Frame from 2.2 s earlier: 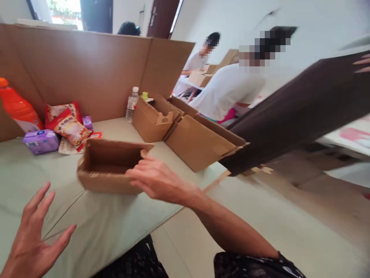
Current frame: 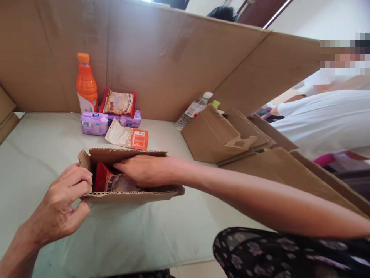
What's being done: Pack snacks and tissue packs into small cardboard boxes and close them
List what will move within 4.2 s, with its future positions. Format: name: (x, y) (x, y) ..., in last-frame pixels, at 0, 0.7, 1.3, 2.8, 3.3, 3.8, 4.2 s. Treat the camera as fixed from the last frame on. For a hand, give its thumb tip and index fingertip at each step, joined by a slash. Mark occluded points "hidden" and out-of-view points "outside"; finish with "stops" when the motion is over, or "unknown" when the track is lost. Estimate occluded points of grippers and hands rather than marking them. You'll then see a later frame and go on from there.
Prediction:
small cardboard box: (127, 181) (133, 179) (128, 179) (19, 112) stops
larger taped cardboard box: (295, 178) (295, 178) (295, 178) (295, 178) (295, 178) (250, 190) (137, 196)
red snack bag: (116, 181) (128, 182) hidden hidden hidden hidden hidden
left hand: (82, 194)/(90, 199) (93, 196)/(100, 189) (95, 181)/(98, 161) unknown
right hand: (129, 175)/(122, 181) (159, 199)/(154, 175) (162, 181)/(154, 166) (73, 182)/(67, 176) (222, 147)/(230, 135) (250, 195)/(241, 196) (162, 234)/(160, 226)

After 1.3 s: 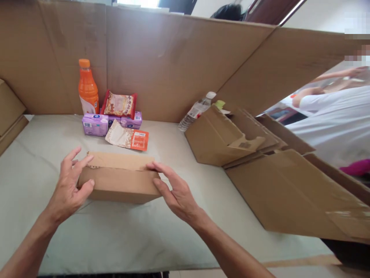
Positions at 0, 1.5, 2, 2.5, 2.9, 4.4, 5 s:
small cardboard box: (120, 178) (28, 115) stops
larger taped cardboard box: (301, 197) (301, 197) (301, 197) (250, 194) (131, 195) (133, 194) (130, 193)
purple tissue pack: (95, 124) (95, 124) (95, 124) (95, 124) (95, 124) hidden (157, 144)
right hand: (154, 181)/(147, 166) (74, 180)/(69, 174) (221, 149)/(229, 137) (245, 198)/(237, 199) (150, 231)/(149, 223) unknown

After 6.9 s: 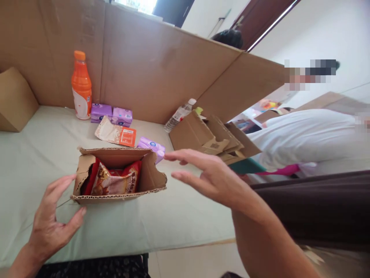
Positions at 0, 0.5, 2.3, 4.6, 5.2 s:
larger taped cardboard box: (119, 176) (117, 178) hidden outside outside
small cardboard box with torn tape: (194, 135) (194, 135) (194, 135) (101, 173) (92, 179)
purple tissue pack: (151, 149) (151, 149) (149, 147) (113, 120) (110, 174)
left hand: (81, 200)/(76, 179) (85, 186)/(81, 166) (72, 190)/(70, 177) (66, 205)/(78, 192) (67, 207)/(74, 202)
right hand: (166, 172)/(157, 158) (151, 181)/(151, 154) (147, 158)/(151, 137) (114, 123)/(113, 109) (117, 181)/(110, 164)

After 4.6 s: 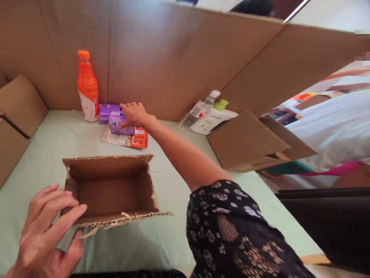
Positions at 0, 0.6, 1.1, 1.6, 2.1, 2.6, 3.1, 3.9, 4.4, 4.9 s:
small cardboard box with torn tape: (110, 192) (100, 198) (99, 193) (103, 194) (103, 194) (58, 172) (44, 117) (53, 115) (58, 114) (58, 114)
small cardboard box with notched flaps: (254, 143) (254, 143) (254, 143) (254, 143) (254, 143) (254, 143) (254, 143) (254, 143) (262, 141) (133, 208)
purple tissue pack: (121, 124) (119, 195) (100, 194) (104, 193) hidden hidden hidden hidden hidden hidden
left hand: (74, 227)/(85, 214) (74, 230)/(81, 226) (74, 229)/(83, 223) (72, 215)/(63, 191) (77, 206)/(82, 187) (49, 195)/(47, 179) (50, 131)/(45, 125) unknown
right hand: (122, 127)/(121, 112) (128, 204)/(120, 184) (113, 201)/(103, 191) (146, 211)/(135, 181) (134, 214)/(123, 187) (95, 158)/(89, 144) (86, 176)/(81, 164) (122, 150)/(119, 141) (265, 136)/(271, 148) (200, 224)/(185, 232)

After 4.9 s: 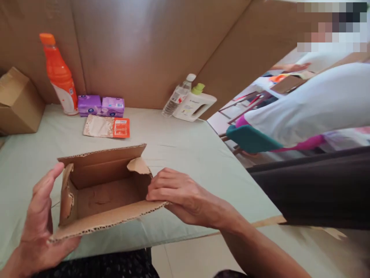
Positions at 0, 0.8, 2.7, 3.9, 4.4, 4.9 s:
small cardboard box with notched flaps: (104, 193) (100, 192) (98, 173) stops
white and orange snack pouch: (107, 127) (107, 127) outside (122, 270) (122, 264) (111, 218)
right hand: (159, 199)/(148, 209) (143, 184)/(139, 185) (167, 247)/(168, 256) outside outside/(115, 260) unknown

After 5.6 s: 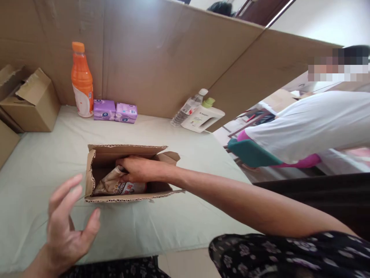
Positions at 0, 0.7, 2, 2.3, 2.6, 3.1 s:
small cardboard box with notched flaps: (130, 174) (122, 175) (128, 175) (112, 177) (22, 167) (4, 152)
white and orange snack pouch: (120, 182) (133, 184) stops
left hand: (95, 205)/(89, 189) (98, 195)/(99, 176) (100, 179)/(105, 171) (87, 213)/(82, 190) (11, 194)/outside (1, 171)/outside
right hand: (121, 181)/(116, 173) (179, 163)/(163, 159) (164, 186)/(159, 166) (138, 166)/(135, 150) (83, 163)/(84, 147) (80, 187)/(73, 179)

